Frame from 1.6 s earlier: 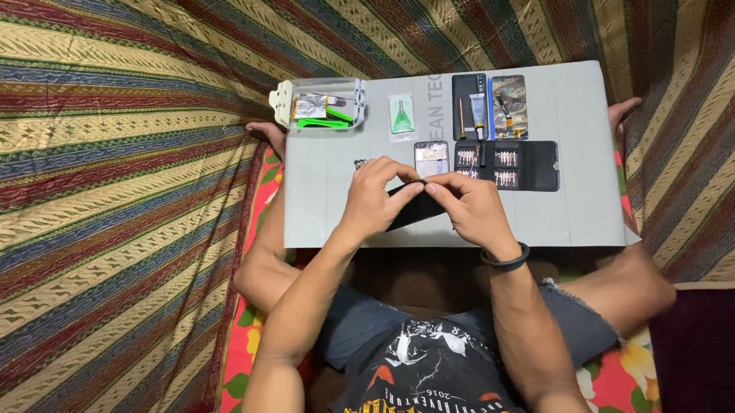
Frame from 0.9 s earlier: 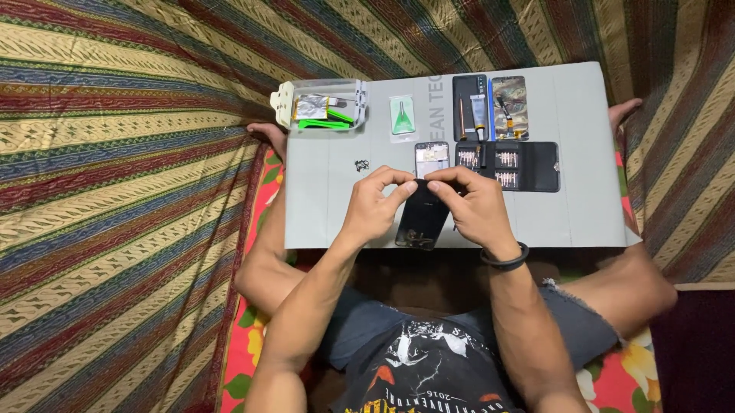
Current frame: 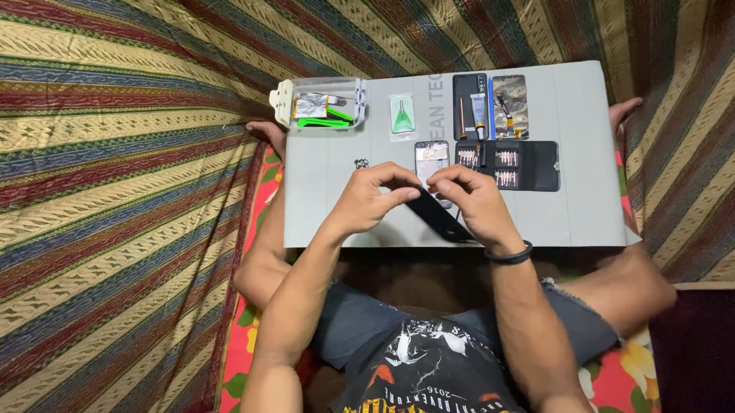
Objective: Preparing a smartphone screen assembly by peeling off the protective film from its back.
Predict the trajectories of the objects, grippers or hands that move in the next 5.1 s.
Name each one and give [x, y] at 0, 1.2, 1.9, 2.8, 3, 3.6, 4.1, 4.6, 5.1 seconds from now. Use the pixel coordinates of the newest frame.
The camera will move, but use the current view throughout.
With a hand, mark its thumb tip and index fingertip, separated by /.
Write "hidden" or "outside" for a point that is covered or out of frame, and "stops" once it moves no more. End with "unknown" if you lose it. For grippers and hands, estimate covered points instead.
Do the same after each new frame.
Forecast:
black smartphone screen assembly with orange flex cable: [436, 215] [416, 224] stops
right hand: [437, 182]/[431, 180] [427, 189]/[424, 177] stops

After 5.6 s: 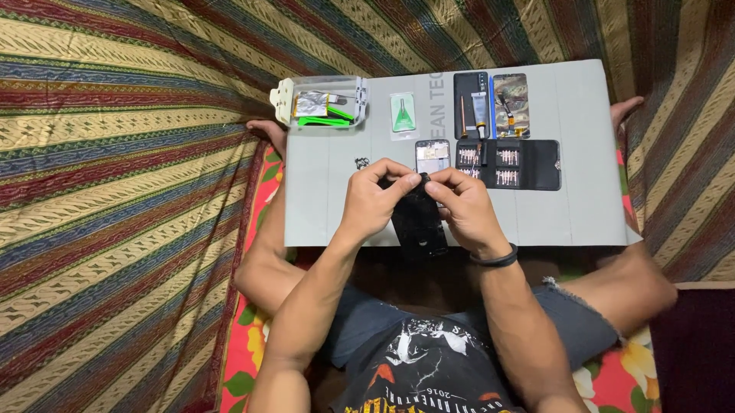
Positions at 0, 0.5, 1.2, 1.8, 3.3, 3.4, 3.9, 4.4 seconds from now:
right hand: [429, 183]/[426, 182] [432, 183]/[425, 183] [438, 182]/[435, 186] [438, 183]/[437, 187] [447, 180]/[438, 182] [447, 179]/[435, 182] [442, 181]/[440, 181] [437, 179]/[444, 177]

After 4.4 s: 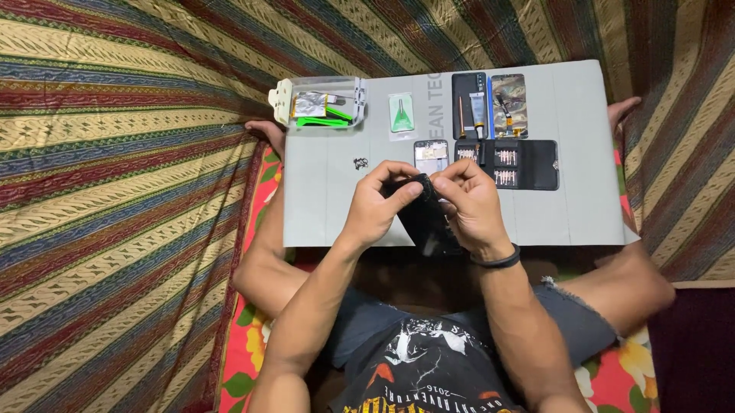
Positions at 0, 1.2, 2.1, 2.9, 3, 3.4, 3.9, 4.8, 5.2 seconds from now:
black smartphone screen assembly with orange flex cable: [424, 218] [409, 205] [391, 171] [400, 178] [401, 180] [425, 158] [430, 154] [415, 161] [416, 159]
left hand: [423, 184]/[417, 172] [408, 180]/[402, 172] [412, 210]/[421, 215] [427, 213]/[427, 224] [427, 216]/[425, 228] [418, 214]/[416, 220] [368, 174]/[367, 171] [408, 188]/[407, 190] [407, 184]/[403, 184]
right hand: [435, 179]/[442, 178] [473, 168]/[475, 158] [462, 172]/[458, 177] [443, 188]/[430, 189] [444, 181]/[425, 191] [444, 176]/[439, 182] [448, 174]/[445, 179] [429, 185]/[422, 188] [433, 181]/[423, 182]

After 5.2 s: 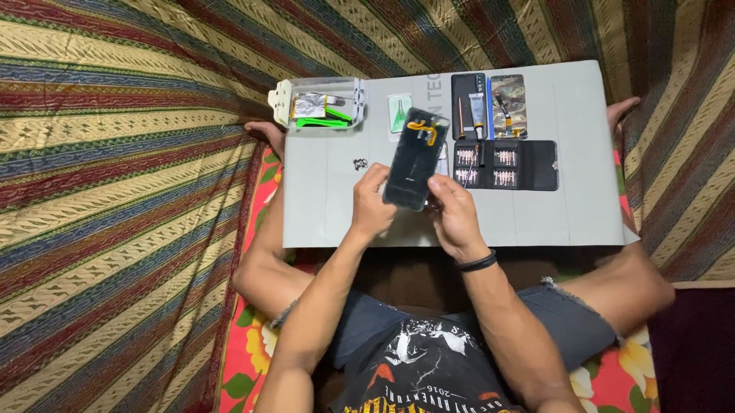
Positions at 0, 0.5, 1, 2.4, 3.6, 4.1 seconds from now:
black smartphone screen assembly with orange flex cable: [416, 159] [439, 165] [428, 172] [423, 176] [408, 188] [406, 193]
left hand: [406, 184]/[403, 184] [350, 172]/[345, 175] [346, 171]/[347, 168] [353, 175]/[354, 166] [398, 182]/[396, 178] [397, 185]/[396, 191]
right hand: [432, 181]/[423, 182] [453, 179]/[450, 184] [439, 185]/[436, 190] [434, 188]/[430, 191] [424, 195]/[418, 198] [416, 200]/[418, 197]

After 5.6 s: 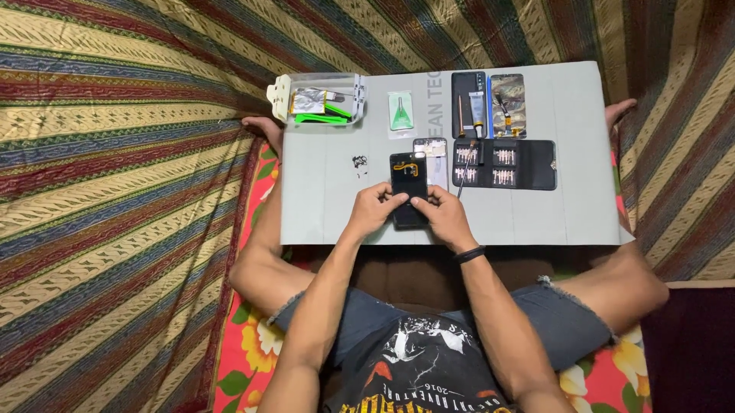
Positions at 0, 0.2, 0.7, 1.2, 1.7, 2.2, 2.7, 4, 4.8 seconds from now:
black smartphone screen assembly with orange flex cable: [409, 190] [410, 189] [410, 189] [398, 180] stops
left hand: [407, 196]/[392, 202] [405, 201]/[396, 201] [406, 202]/[397, 201] [397, 192]/[387, 195] [397, 193]/[389, 193] [408, 198]/[398, 193] [407, 195]/[401, 189] [406, 193]/[400, 191] [392, 187]/[396, 181]
right hand: [413, 200]/[416, 199] [412, 203]/[417, 197] [412, 205]/[418, 193] [424, 193]/[426, 183] [429, 187]/[422, 179] [415, 199]/[416, 191] stops

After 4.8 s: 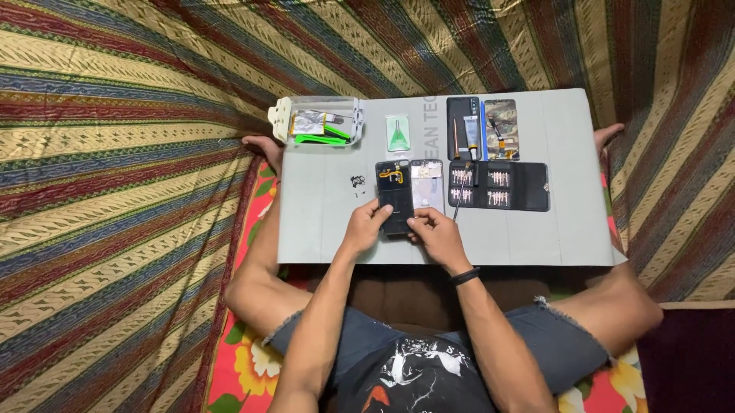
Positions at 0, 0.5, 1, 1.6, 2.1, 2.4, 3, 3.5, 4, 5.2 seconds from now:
black smartphone screen assembly with orange flex cable: [395, 197] [393, 195] [393, 195] [393, 195] [402, 188] [400, 188] [402, 208] [400, 214] [395, 223] [394, 225]
left hand: [390, 207]/[394, 201] [400, 212]/[396, 199] [389, 208]/[392, 200] [386, 202]/[390, 197] [377, 200]/[383, 206] [381, 200]/[382, 198] [387, 216]/[387, 214] [394, 213]/[389, 217] [380, 201]/[383, 203] [384, 198]/[382, 208]

